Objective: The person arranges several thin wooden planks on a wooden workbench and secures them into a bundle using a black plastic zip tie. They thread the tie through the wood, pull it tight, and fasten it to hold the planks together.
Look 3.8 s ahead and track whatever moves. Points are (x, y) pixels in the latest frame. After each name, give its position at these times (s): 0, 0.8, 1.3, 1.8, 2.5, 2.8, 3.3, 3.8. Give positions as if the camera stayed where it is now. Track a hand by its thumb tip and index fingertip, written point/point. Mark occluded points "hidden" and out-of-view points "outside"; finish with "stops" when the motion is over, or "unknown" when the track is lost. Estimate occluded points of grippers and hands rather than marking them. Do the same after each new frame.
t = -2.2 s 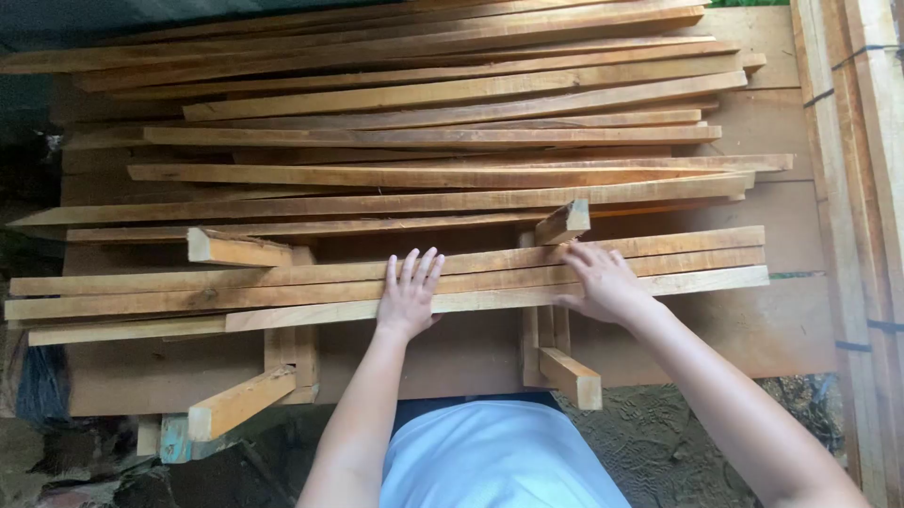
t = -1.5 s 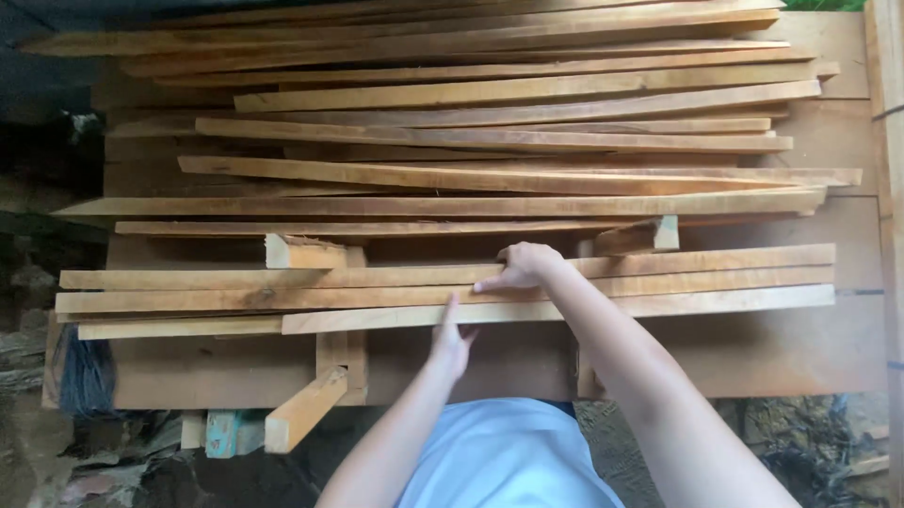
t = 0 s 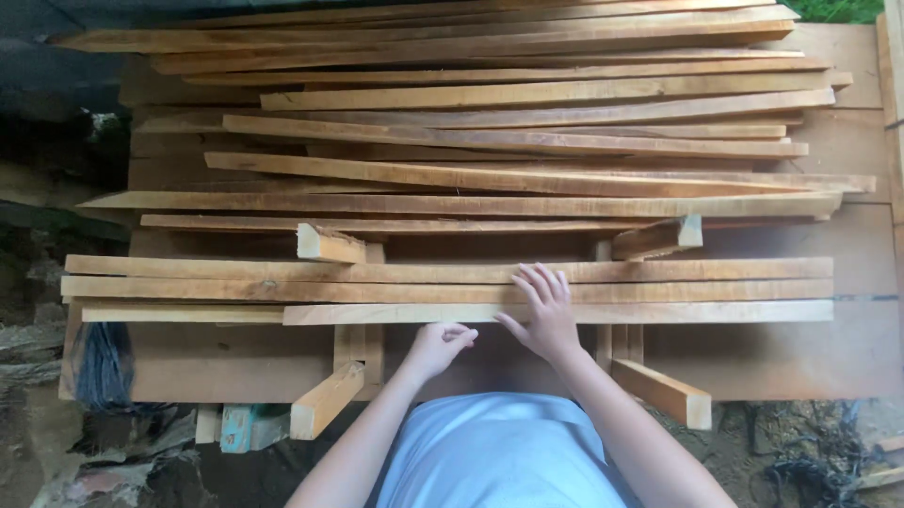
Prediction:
short pale wooden plank: (562, 313) (554, 316) (511, 317) (502, 316) (491, 317) (486, 314) (484, 320) (488, 309)
left hand: (474, 336)/(471, 334) (454, 334)/(452, 313) (415, 332)/(409, 315) (451, 330)/(449, 289) (468, 330)/(480, 273) (469, 323)/(482, 269) (464, 333)/(476, 274) (446, 316)/(454, 347)
right hand: (499, 318)/(510, 276) (523, 332)/(523, 311) (475, 329)/(472, 314) (468, 326)/(473, 325) (514, 332)/(507, 266) (494, 303)/(503, 263) (481, 294)/(498, 271) (471, 282)/(499, 262)

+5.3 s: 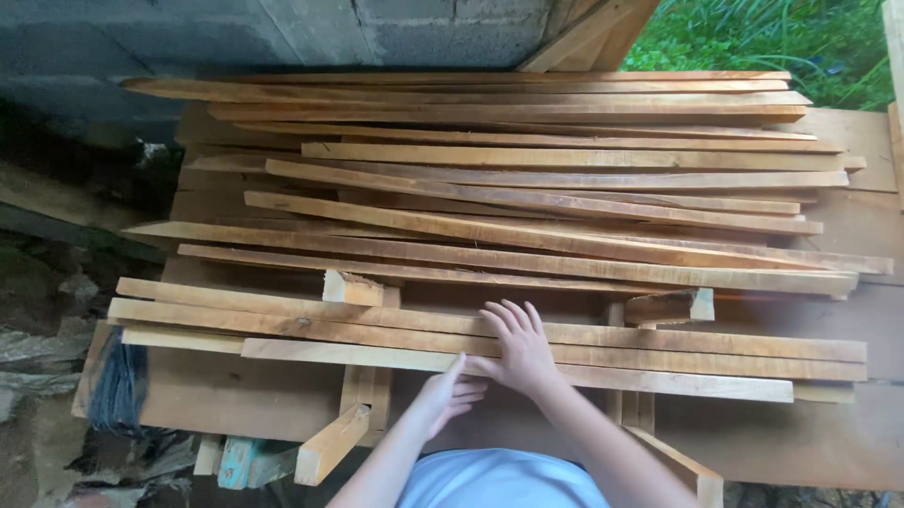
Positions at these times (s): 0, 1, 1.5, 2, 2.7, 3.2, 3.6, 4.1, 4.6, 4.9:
bundle of thin wooden planks: (469, 343) (470, 345) (466, 344) (469, 350) (467, 345) (460, 350) (418, 359) (378, 338) (354, 327) (368, 328)
short pale wooden plank: (506, 368) (505, 370) (504, 368) (506, 372) (513, 365) (507, 368) (477, 375) (406, 360) (388, 356) (402, 355)
left hand: (458, 355)/(479, 375) (474, 380)/(472, 318) (459, 367)/(473, 322) (464, 355)/(474, 324) (459, 373)/(460, 317) (472, 383)/(457, 316) (337, 340)/(335, 320) (221, 322)/(259, 351) (223, 318)/(254, 338) (241, 335)/(267, 343)
right hand: (467, 359)/(485, 309) (502, 389)/(505, 317) (507, 387)/(495, 330) (497, 392)/(508, 324) (503, 384)/(507, 314) (491, 383)/(505, 315) (376, 381)/(370, 372) (233, 313)/(292, 317) (249, 300)/(289, 313) (278, 276)/(317, 291)

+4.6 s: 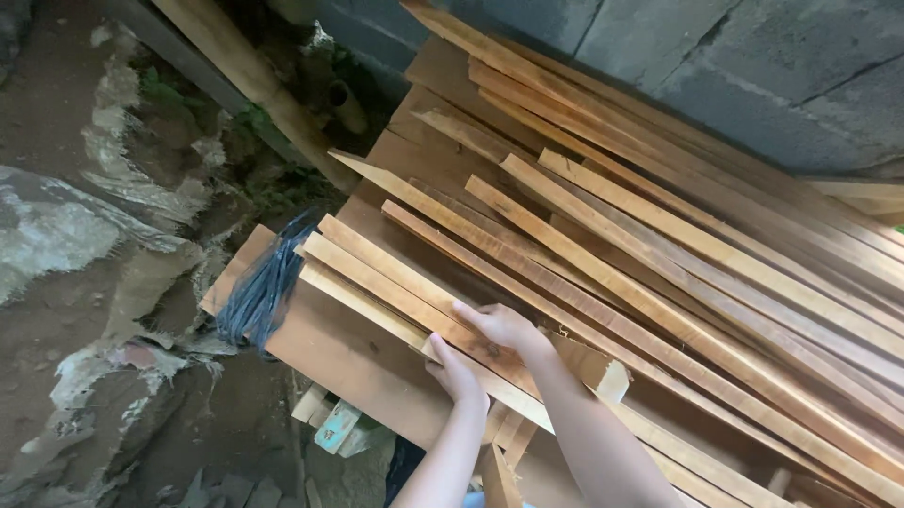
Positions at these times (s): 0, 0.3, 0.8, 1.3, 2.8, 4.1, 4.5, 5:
bundle of thin wooden planks: (568, 398) (563, 394) (563, 401) (567, 403) (560, 394) (588, 404) (632, 436) (675, 445)
short pale wooden plank: (607, 456) (605, 451) (601, 453) (605, 450) (591, 443) (646, 470) (681, 494) (709, 494)
left hand: (438, 323)/(437, 343) (436, 342)/(438, 348) (380, 339)/(414, 335) (388, 330)/(394, 352) (332, 220)/(313, 220) (544, 402)/(537, 394) (555, 427)/(602, 395) (673, 482)/(677, 411)
right hand: (454, 307)/(471, 328) (478, 286)/(487, 306) (479, 328)/(481, 337) (471, 306)/(480, 305) (423, 264)/(442, 281) (571, 467)/(613, 411) (617, 470)/(647, 412) outside

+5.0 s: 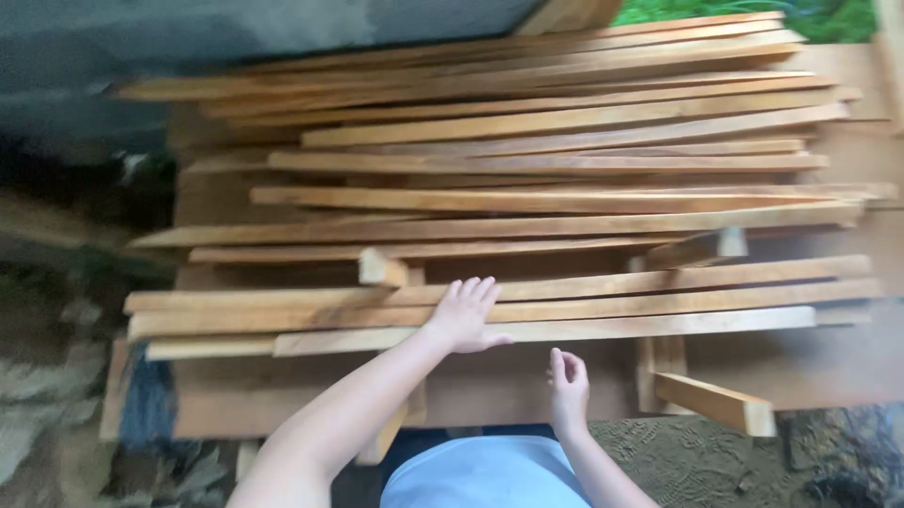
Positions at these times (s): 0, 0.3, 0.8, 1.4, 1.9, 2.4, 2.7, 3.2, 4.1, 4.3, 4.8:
bundle of thin wooden planks: (501, 312) (520, 317) (536, 321) (518, 318) (499, 324) (495, 321) (462, 334) (432, 328) (430, 331) (432, 331) (417, 314)
short pale wooden plank: (548, 332) (550, 332) (565, 337) (557, 335) (545, 342) (540, 338) (517, 345) (485, 342) (501, 338) stops
left hand: (510, 341)/(494, 286) (571, 290)/(544, 289) (578, 321)/(551, 288) (555, 358)/(540, 290) (481, 358)/(485, 295) (510, 364)/(486, 292) (387, 320)/(384, 292) (264, 343)/(294, 365) (285, 356)/(303, 372) (266, 394)/(272, 392) (142, 421)/(132, 420)
right hand: (557, 356)/(556, 355) (618, 305)/(595, 308) (630, 299)/(606, 307) (598, 313)/(583, 342) (540, 345)/(518, 290) (522, 360)/(518, 288) (403, 371)/(399, 352) (278, 325)/(316, 316) (281, 338)/(309, 312) (299, 331)/(321, 305) (140, 436)/(144, 423)

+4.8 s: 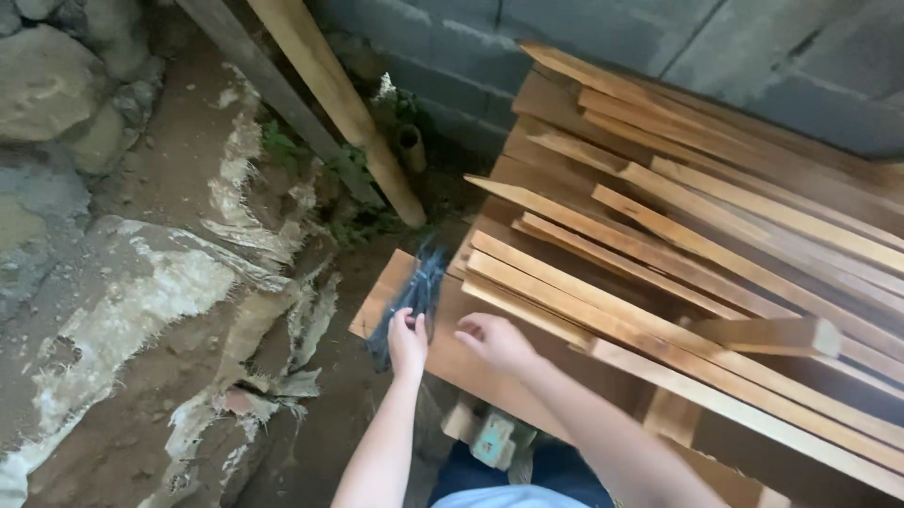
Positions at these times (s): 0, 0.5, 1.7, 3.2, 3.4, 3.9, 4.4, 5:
bundle of thin wooden planks: (727, 370) (727, 370) (754, 386) (760, 406) stops
short pale wooden plank: (777, 430) (777, 430) (801, 437) (814, 455) stops
black plastic tie: hidden (412, 297) (591, 326) (584, 337) (593, 336) (632, 334) (674, 330) (682, 335)
left hand: (422, 318)/(412, 312) (422, 317)/(424, 313) (571, 347)/(585, 340) (649, 403)/(643, 404) (665, 410)/(655, 423) (698, 371)/(685, 376) (694, 301)/(686, 298) (676, 339)/(663, 348)
right hand: (461, 338)/(459, 327) (414, 282)/(426, 281) (643, 276)/(649, 300) (643, 312)/(644, 305) (664, 317)/(663, 317) (680, 318)/(671, 325) (669, 338)/(662, 336) (682, 319)/(685, 340)

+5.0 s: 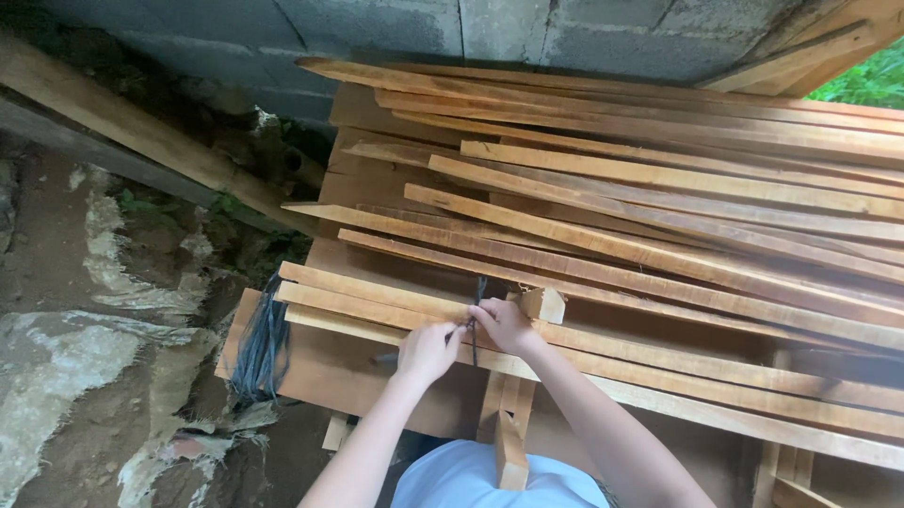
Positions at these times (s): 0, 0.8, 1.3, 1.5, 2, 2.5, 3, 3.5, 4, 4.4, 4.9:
black plastic tie: (473, 326) (469, 318) (476, 328) (474, 329) (481, 308) (478, 319) (480, 323) (479, 332) (481, 319) (473, 354) (475, 337)
left hand: (459, 333)/(456, 343) (473, 312)/(470, 323) (478, 317)/(472, 325) (476, 314)/(473, 318) (476, 308)/(485, 322) (478, 337)/(473, 358) (477, 349)/(476, 361) (472, 295)/(468, 316) (475, 322)/(477, 330) (472, 315)/(475, 331) (472, 328)/(474, 333)
right hand: (472, 310)/(483, 328) (476, 319)/(471, 305) (487, 325)/(481, 326) (483, 328)/(479, 323) (480, 288)/(468, 298) (478, 282)/(486, 295) (481, 289)/(488, 301) (483, 289)/(490, 298) (480, 294)/(484, 301) (476, 291)/(485, 301) (475, 306)/(475, 318)

